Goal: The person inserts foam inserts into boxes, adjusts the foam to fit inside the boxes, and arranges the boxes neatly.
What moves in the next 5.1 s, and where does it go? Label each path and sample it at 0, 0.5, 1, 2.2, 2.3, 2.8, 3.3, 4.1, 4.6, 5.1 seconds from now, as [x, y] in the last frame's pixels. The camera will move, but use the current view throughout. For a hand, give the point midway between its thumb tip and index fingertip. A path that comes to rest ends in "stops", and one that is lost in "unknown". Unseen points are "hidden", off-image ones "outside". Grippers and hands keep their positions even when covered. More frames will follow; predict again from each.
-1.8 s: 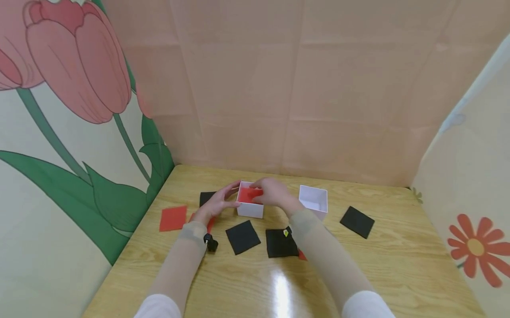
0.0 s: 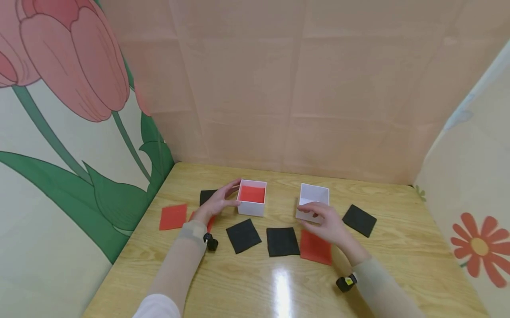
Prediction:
red foam square: [316, 247] [316, 247] [315, 246] [315, 245] [315, 245] [314, 245] [315, 244] [315, 241] [311, 236] [296, 231]
right hand: [308, 217] [319, 240] [321, 245] [322, 247] [322, 247] [323, 246] [321, 246] [322, 244] [319, 238] [304, 233]

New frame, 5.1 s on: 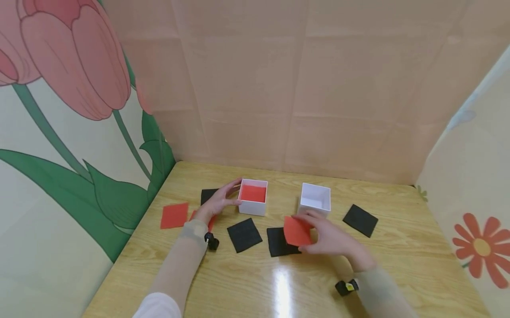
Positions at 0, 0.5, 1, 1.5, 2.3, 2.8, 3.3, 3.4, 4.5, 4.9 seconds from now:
red foam square: [298, 231] [279, 223] [267, 206] [261, 202] [255, 196] [253, 193] stops
right hand: [305, 233] [286, 224] [275, 209] [270, 203] [263, 197] [262, 194] [261, 191] stops

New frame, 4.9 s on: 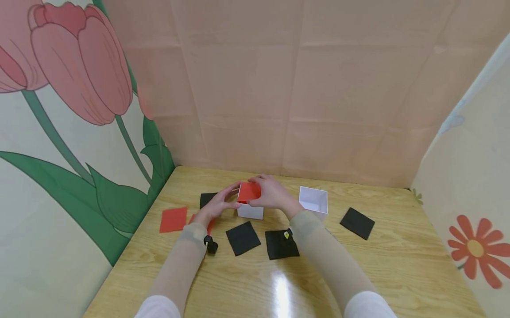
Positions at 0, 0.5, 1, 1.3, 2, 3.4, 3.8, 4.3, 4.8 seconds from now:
right hand: [258, 192] [256, 195] [263, 191] [267, 193] [267, 194] [268, 195] [264, 195] [259, 198] [259, 199]

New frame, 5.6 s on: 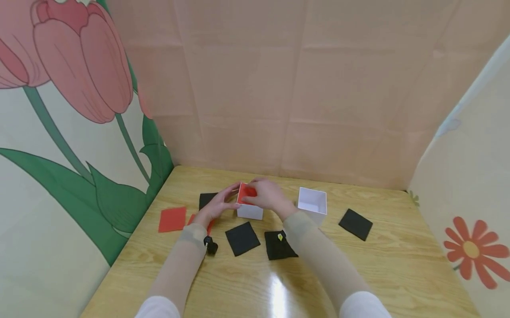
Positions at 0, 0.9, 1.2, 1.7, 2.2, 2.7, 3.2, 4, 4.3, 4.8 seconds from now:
right hand: [253, 194] [254, 196] [261, 195] [267, 198] [267, 198] [262, 196] [256, 197] [256, 199] [256, 193] [265, 186]

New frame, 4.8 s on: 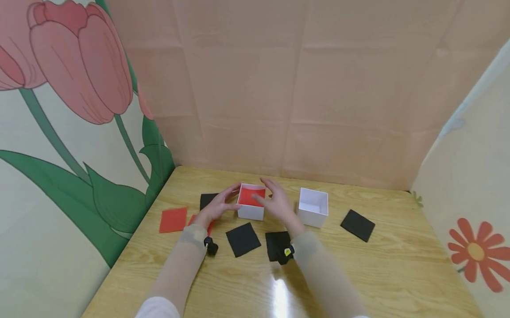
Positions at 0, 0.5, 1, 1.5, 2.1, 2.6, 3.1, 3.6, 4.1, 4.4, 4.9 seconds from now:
right hand: [265, 187] [270, 192] [271, 196] stops

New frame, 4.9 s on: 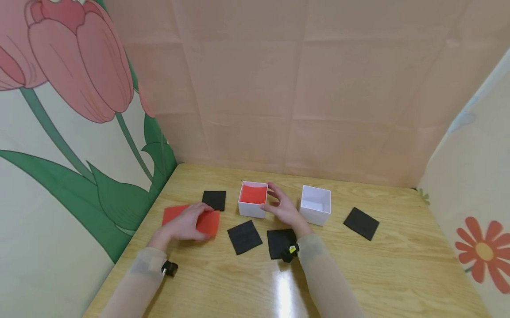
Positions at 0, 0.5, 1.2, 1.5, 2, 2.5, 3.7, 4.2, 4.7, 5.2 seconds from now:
red foam square: [207, 223] [219, 210] [250, 192] [256, 191] stops
left hand: [221, 223] [234, 210] [260, 193] [267, 191] [269, 192] [268, 193] [274, 193] [275, 196] [260, 191] [259, 192]

